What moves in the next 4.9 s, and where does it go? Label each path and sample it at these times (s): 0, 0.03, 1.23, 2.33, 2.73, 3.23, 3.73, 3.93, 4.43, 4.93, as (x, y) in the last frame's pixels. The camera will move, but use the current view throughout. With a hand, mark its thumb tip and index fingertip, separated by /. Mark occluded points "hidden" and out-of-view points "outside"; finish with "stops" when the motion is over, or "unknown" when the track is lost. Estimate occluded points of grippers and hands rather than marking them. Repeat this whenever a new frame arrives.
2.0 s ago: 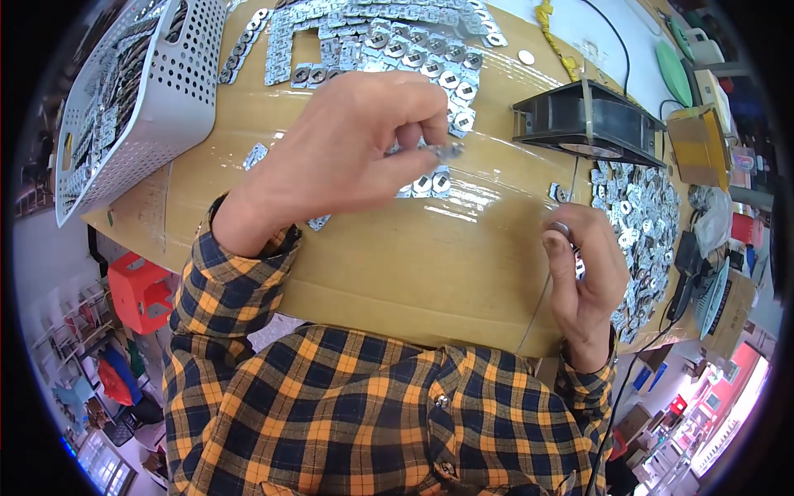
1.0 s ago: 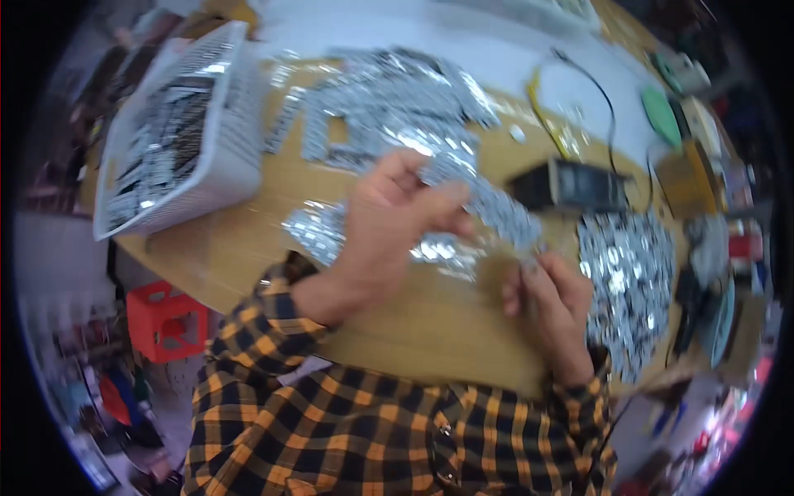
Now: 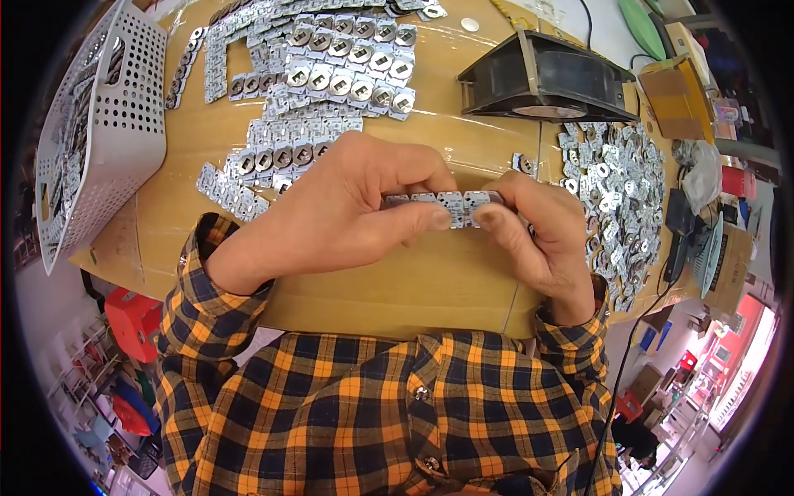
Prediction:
strip of small circuit boards: (444, 208) (443, 210) (478, 189) (446, 211) (435, 195) (474, 198) (457, 209) (450, 213) (451, 211) (462, 209)
single small circuit board: hidden hidden hidden hidden (509, 193) (495, 199) (481, 237) (474, 252) stops
left hand: (432, 220)/(436, 202) (436, 221)/(441, 207) (438, 188)/(462, 165) (463, 215)/(467, 203) (464, 204)/(471, 174) (443, 200)/(470, 177) (460, 221)/(485, 201) (471, 218)/(484, 201) (466, 214)/(474, 201) (470, 211)/(474, 198)
right hand: (484, 203)/(487, 213) (487, 205)/(489, 216) (503, 178)/(491, 203) (490, 210)/(494, 220) (525, 173)/(509, 211) (512, 183)/(503, 215) (528, 181)/(527, 210) (515, 198)/(510, 219) (492, 208)/(498, 224) (510, 195)/(505, 225)

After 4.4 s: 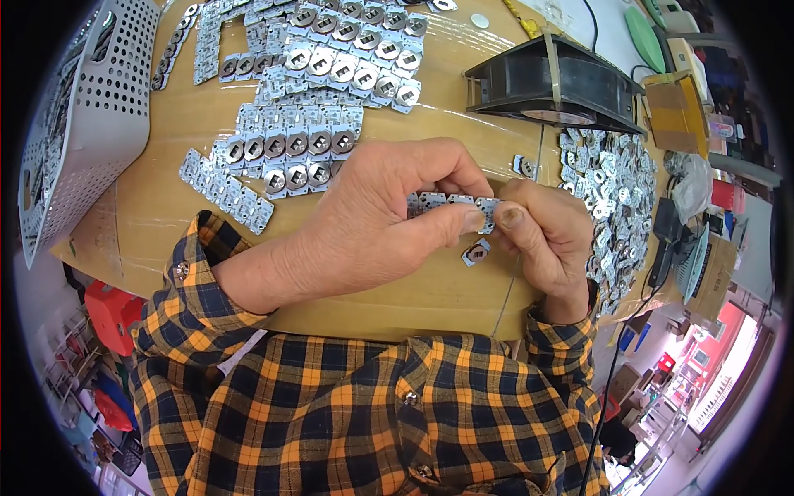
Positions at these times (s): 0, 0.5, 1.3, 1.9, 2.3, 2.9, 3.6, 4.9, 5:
strip of small circuit boards: (454, 208) (466, 207) (477, 191) (449, 180) (458, 194) (474, 213) (472, 186) (485, 203) (486, 203)
single small circuit board: hidden hidden (501, 194) (480, 218) (423, 265) stops
left hand: (471, 212)/(479, 199) (477, 209)/(479, 196) (459, 192)/(478, 173) (453, 195)/(473, 177) (454, 196)/(477, 182) (478, 202)/(481, 198) (449, 192)/(472, 168) (463, 201)/(475, 177) (463, 197)/(471, 172)
right hand: (495, 208)/(499, 223) (515, 195)/(507, 225) (513, 181)/(500, 213) (505, 206)/(507, 215) (499, 207)/(497, 214) (515, 195)/(501, 234) (512, 182)/(496, 217) (503, 205)/(502, 214) (500, 207)/(500, 214)

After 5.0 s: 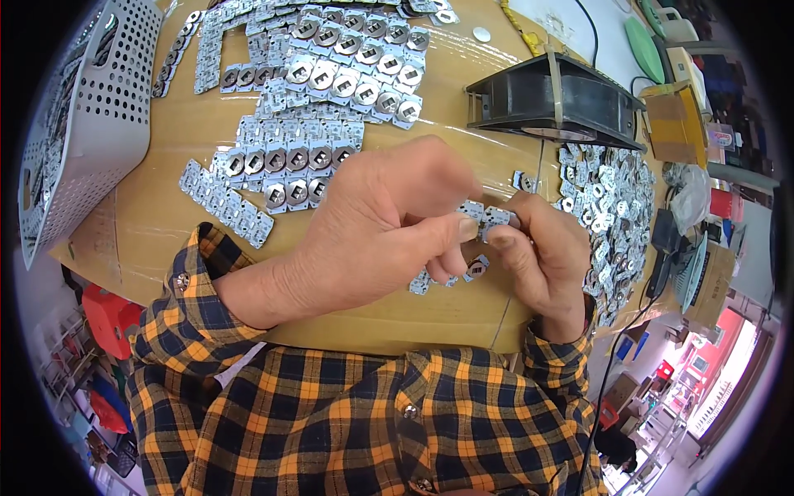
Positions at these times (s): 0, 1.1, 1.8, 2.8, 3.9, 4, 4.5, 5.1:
strip of small circuit boards: (296, 192) (296, 192) (296, 192) (296, 192) (406, 193) (419, 194) (454, 238) (447, 251)
silver coin cell battery: hidden hidden (509, 217) hidden hidden hidden (492, 232) hidden
left hand: (462, 213)/(471, 188) (459, 200)/(471, 178) (459, 213)/(479, 192) (481, 239)/(486, 204) (367, 175)/(364, 169) (383, 181)/(381, 172) (421, 226)/(430, 223) (453, 268)/(454, 255)
right hand: (500, 223)/(499, 229) (503, 197)/(492, 235) (508, 218)/(504, 233) (514, 201)/(491, 234) (555, 179)/(557, 177) (557, 178)/(559, 176) (496, 233)/(483, 255) (500, 238)/(487, 264)

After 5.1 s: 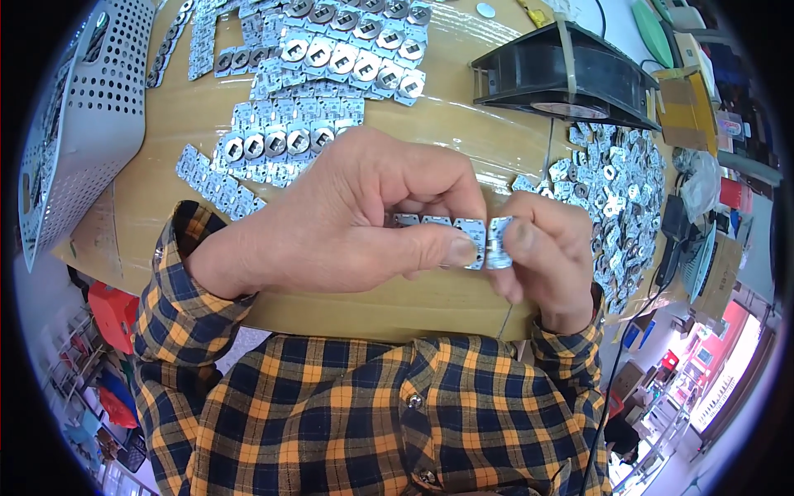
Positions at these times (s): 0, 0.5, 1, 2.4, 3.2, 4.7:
strip of small circuit boards: (453, 236) (486, 194) (485, 192) (466, 225) (472, 194) (469, 189)
single small circuit board: hidden hidden (506, 203) (475, 266) stops
left hand: (459, 253)/(460, 240) (445, 188)/(483, 168) (446, 192)/(474, 172) (487, 223)/(488, 196) (449, 199)/(476, 177) (470, 201)/(469, 183)
right hand: (509, 222)/(495, 250) (510, 201)/(501, 230) (522, 189)/(512, 226) (511, 201)/(496, 234) (515, 180)/(499, 217) (539, 174)/(523, 219)

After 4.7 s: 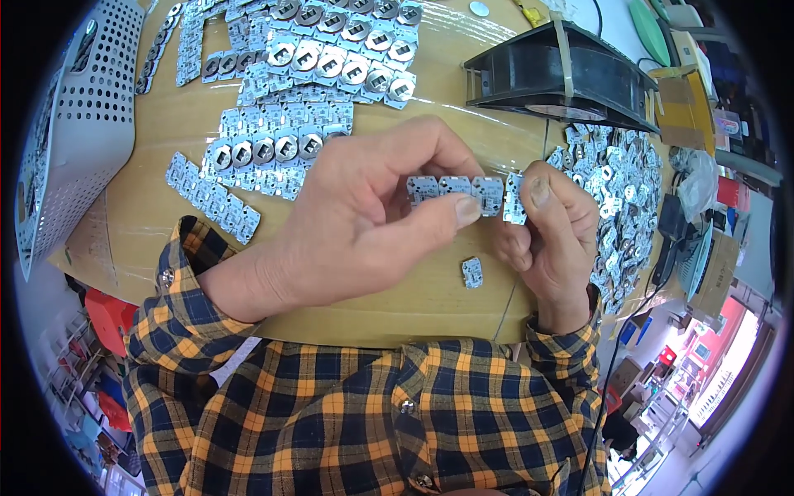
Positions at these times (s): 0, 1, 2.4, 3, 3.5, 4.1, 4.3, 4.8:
strip of small circuit boards: (462, 195) (482, 195) (478, 207) (479, 195) (481, 194) (488, 197) (484, 194) (473, 190)
single small circuit board: (515, 198) (514, 209) (373, 302) stops
left hand: (463, 206)/(463, 187) (444, 198)/(469, 175) (478, 201)/(481, 204) (450, 197)/(468, 173) (451, 202)/(472, 176) (452, 207)/(475, 180) (453, 204)/(476, 177) (460, 196)/(476, 176)
right hand: (535, 177)/(518, 222) (534, 183)/(515, 223) (525, 184)/(511, 233) (510, 202)/(497, 238) (526, 185)/(510, 223) (526, 187)/(512, 226) (528, 188)/(512, 226) (516, 205)/(516, 227)

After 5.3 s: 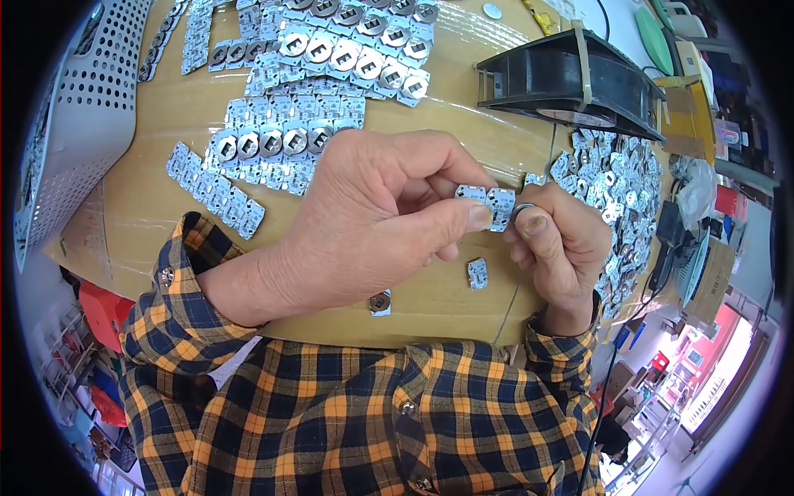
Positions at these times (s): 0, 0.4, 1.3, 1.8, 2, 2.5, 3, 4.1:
strip of small circuit boards: (486, 206) (494, 217) (501, 203) (494, 210) (489, 197) (489, 200) (497, 220) (493, 221)
left hand: (482, 218)/(490, 197) (483, 214)/(485, 205) (469, 211)/(483, 186) (467, 209)/(481, 194) (477, 196)/(486, 182) (477, 198)/(490, 184) (479, 214)/(488, 208) (475, 224)/(475, 216)
right hand: (515, 210)/(511, 231) (515, 210)/(508, 231) (523, 188)/(508, 225) (519, 195)/(514, 216) (522, 208)/(528, 222) (510, 209)/(527, 232) (507, 218)/(506, 234) (576, 176)/(553, 213)

